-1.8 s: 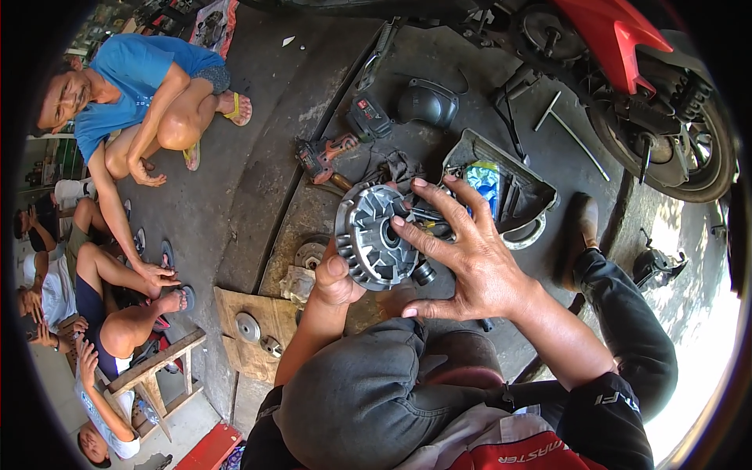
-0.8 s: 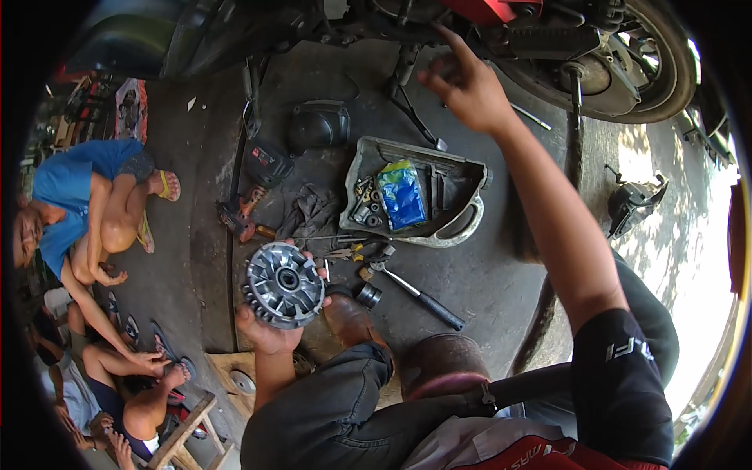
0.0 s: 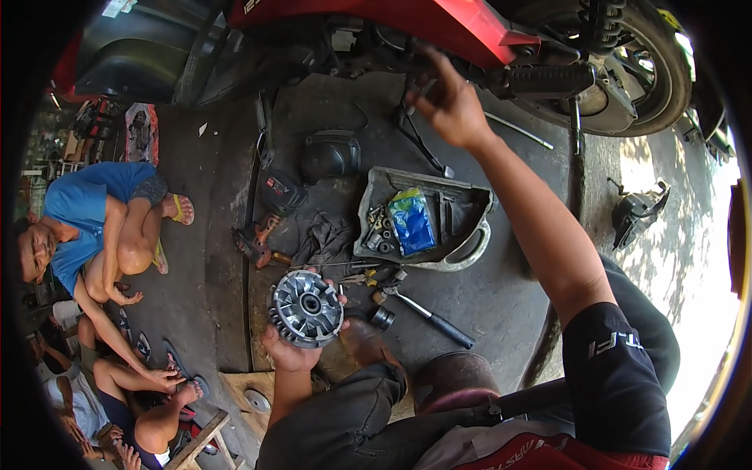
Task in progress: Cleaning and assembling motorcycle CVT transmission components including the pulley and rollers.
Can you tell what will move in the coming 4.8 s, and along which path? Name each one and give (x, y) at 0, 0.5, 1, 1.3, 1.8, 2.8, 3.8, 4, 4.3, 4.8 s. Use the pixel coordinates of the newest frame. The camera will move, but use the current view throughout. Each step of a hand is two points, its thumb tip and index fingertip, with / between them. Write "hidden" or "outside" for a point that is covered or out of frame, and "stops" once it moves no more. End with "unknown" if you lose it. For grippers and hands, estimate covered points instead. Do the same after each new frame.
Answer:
silver finned variator pulley: (305, 309) (311, 310) (315, 314) (315, 313) (306, 319) (290, 325) (298, 310) (309, 308) (311, 302) (310, 302)
left hand: (263, 327)/(308, 271) (268, 331)/(312, 273) (276, 333)/(315, 275) (276, 333)/(315, 277) (268, 337)/(309, 281) (250, 344)/(290, 289) (252, 330)/(298, 276) (265, 324)/(309, 272) (268, 317)/(309, 267) (264, 316)/(305, 268)
right hand: (413, 96)/(425, 45) (419, 85)/(426, 35) (448, 35)/(409, 32) (459, 31)/(414, 23) (382, 95)/(433, 37) (418, 96)/(411, 47) (527, 198)/(538, 170) (575, 156)/(586, 122) (558, 158)/(572, 110) (572, 164)/(567, 122)

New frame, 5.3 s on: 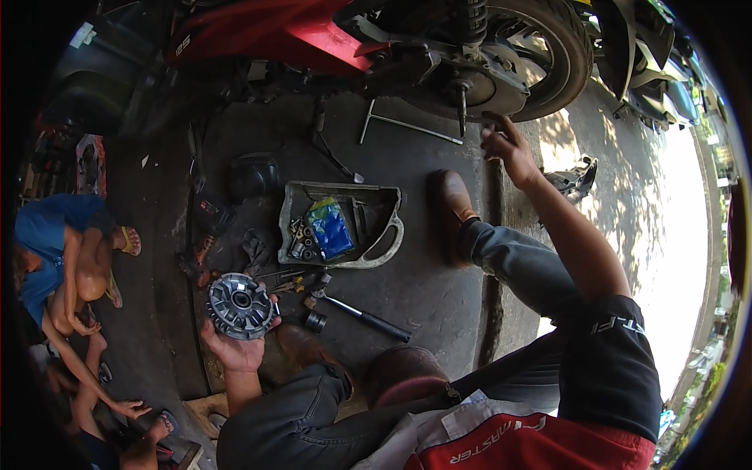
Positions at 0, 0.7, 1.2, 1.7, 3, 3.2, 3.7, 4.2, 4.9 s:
silver finned variator pulley: (240, 305) (229, 307) (298, 333) (346, 301) (350, 319) (354, 321) (352, 313) (333, 308) (270, 359)
blue and yellow plastic packet: (329, 228) (329, 228) (329, 228) (329, 228) (329, 228) (328, 226) (333, 224) (323, 197) (323, 197)
large dark steel socket: (315, 321) (315, 321) (315, 319) (315, 318) (221, 313) stops
left hand: (201, 322)/(232, 278) (194, 323)/(216, 281) (272, 328)/(296, 314) (325, 315)/(312, 307) (299, 276)/(287, 260) (334, 245)/(321, 232) (323, 234)/(318, 234) (286, 234)/(288, 234) (240, 358)/(271, 336)
right hand: (486, 131)/(475, 118) (460, 124)/(471, 108) (313, 368)/(312, 295) (348, 330)/(357, 274) (352, 343)/(358, 296) (356, 346)/(361, 298) (355, 339)/(358, 293) (336, 339)/(339, 279) (291, 290)/(288, 280)

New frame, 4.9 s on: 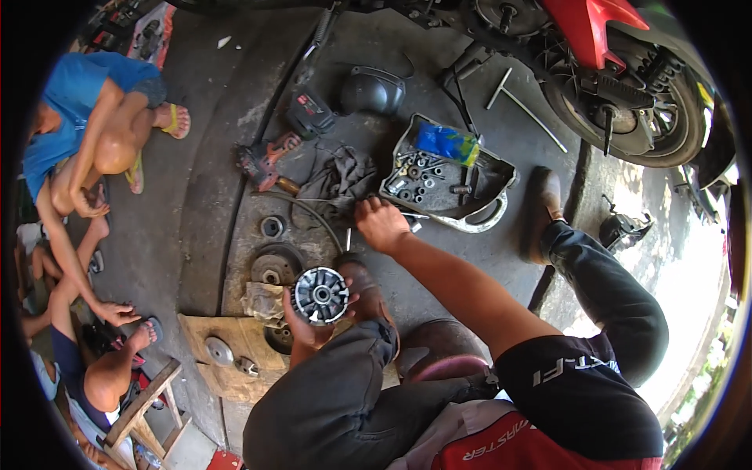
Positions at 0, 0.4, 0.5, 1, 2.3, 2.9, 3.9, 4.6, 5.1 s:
silver finned variator pulley: (320, 295) (322, 286) (319, 285) (327, 287) (328, 282) (332, 279) (339, 286) stops
dark grey rag: (338, 176) (341, 184) (336, 193) stops
left hand: (282, 285)/(330, 269) (279, 275)/(330, 259) (276, 274)/(328, 256) (281, 272)/(339, 255) (282, 267)/(338, 250) (281, 258)/(342, 240) (289, 257)/(349, 247) (299, 261)/(362, 258) (291, 259)/(362, 252)
right hand: (366, 224)/(365, 213) (367, 244)/(364, 238) (370, 241)/(366, 232) (427, 182)/(430, 175) (432, 162)/(429, 164) (357, 262)/(353, 247) (382, 283)/(359, 267) (387, 285)/(373, 268) (416, 193)/(432, 190)

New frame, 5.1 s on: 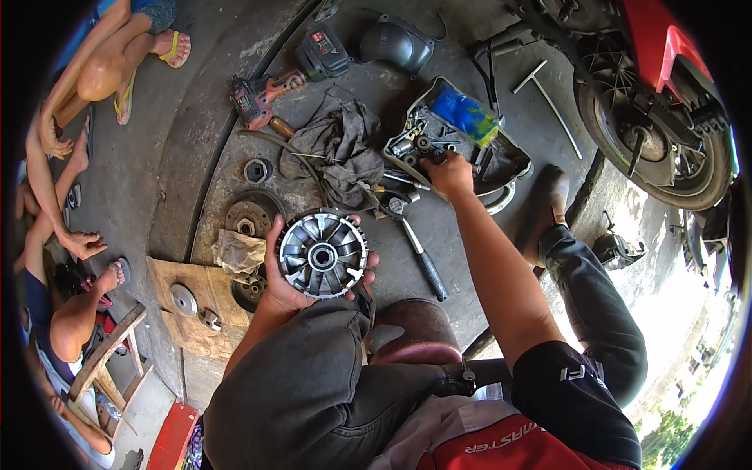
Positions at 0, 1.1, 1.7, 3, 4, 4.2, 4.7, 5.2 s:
silver finned variator pulley: (322, 255) (303, 221) (298, 225) (290, 228) (322, 215) stops
left hand: (274, 210)/(355, 214) (239, 201)/(314, 171) (235, 204)/(310, 168) (233, 217)/(297, 175) (268, 194)/(332, 165) (267, 192)/(333, 165) (273, 194)/(332, 167) (276, 195)/(334, 167)
right hand: (421, 162)/(438, 163) (345, 256)/(350, 240) (348, 257)/(354, 232) (453, 151)/(461, 149) (435, 146)/(440, 146) (440, 164)/(443, 152) (438, 178)/(437, 166) (485, 138)/(493, 139)

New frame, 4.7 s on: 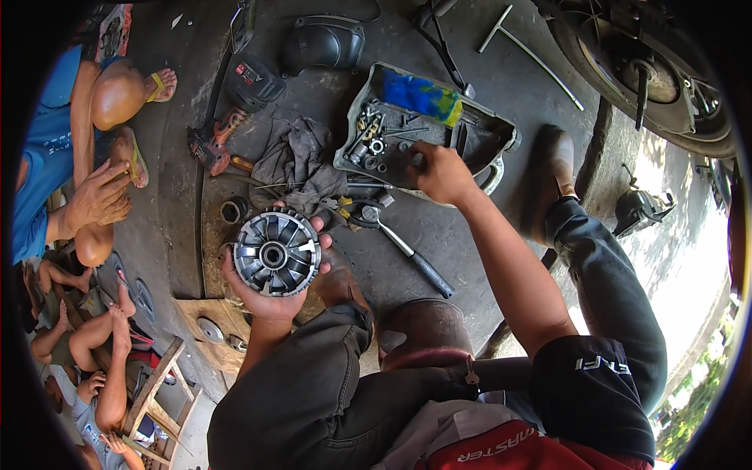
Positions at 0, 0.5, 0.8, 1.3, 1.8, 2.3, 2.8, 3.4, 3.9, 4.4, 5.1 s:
silver finned variator pulley: (276, 251) (278, 252) (275, 254) (273, 255) (280, 257) (271, 269) (273, 277) (264, 280) (262, 281) (327, 250) (311, 174)
blue and yellow plastic packet: (421, 96) (422, 95) (424, 94) (473, 90) (425, 77) stops
left hand: (223, 248)/(277, 202) (224, 250)/(277, 202) (221, 252)/(275, 203) (219, 253)/(273, 203) (218, 250)/(282, 203) (221, 258)/(276, 214) (240, 256)/(274, 234) (237, 258)/(264, 240) (238, 254)/(268, 233) (294, 231)/(323, 224) (295, 166)/(300, 152)
right hand: (410, 172)/(409, 158) (455, 114)/(467, 110) (455, 116)/(463, 107) (494, 78)/(495, 66) (453, 128)/(461, 118) (339, 233)/(331, 222) (269, 304)/(248, 287) (257, 295)/(227, 278) (251, 284)/(241, 252) (354, 246)/(355, 243) (358, 177)/(367, 158)

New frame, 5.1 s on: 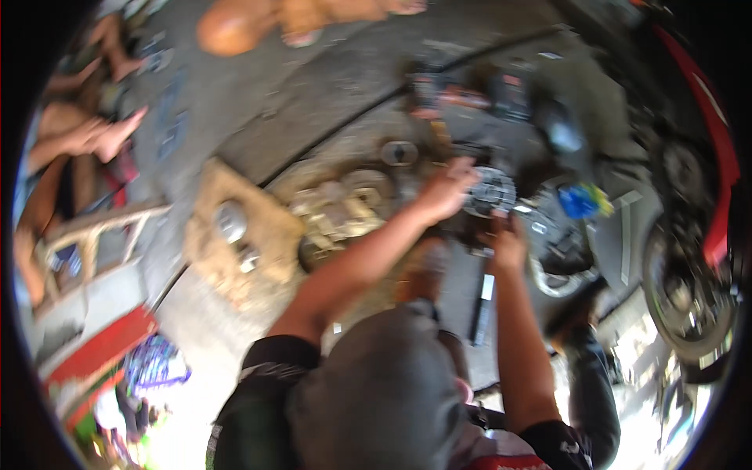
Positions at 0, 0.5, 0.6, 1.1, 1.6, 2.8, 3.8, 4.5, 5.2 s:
metal variator ramp plate: (247, 256) (251, 249) (249, 252) (254, 246) (488, 192) (524, 268) (486, 251) (488, 229) (485, 235)
small slide guide piece: hidden hidden hidden hidden hidden (547, 250) (494, 244) (485, 208) hidden
small slide guide piece: hidden hidden hidden hidden hidden hidden (550, 221) (544, 228) (502, 246)
left hand: (494, 180)/(492, 171) (261, 245)/(242, 241) (264, 248)/(243, 241) (248, 238)/(249, 227) (468, 208)/(496, 166) (526, 275)/(526, 255) (488, 262)/(488, 240) (482, 222)/(487, 204) (497, 248)/(486, 219)
right hand: (506, 223)/(514, 214) (512, 239)/(511, 229) (496, 255)/(497, 247) (357, 232)/(353, 226) (531, 253)/(534, 246) (555, 257)/(565, 228) (545, 214)/(547, 213) (537, 231)/(542, 234) (502, 255)/(506, 246)

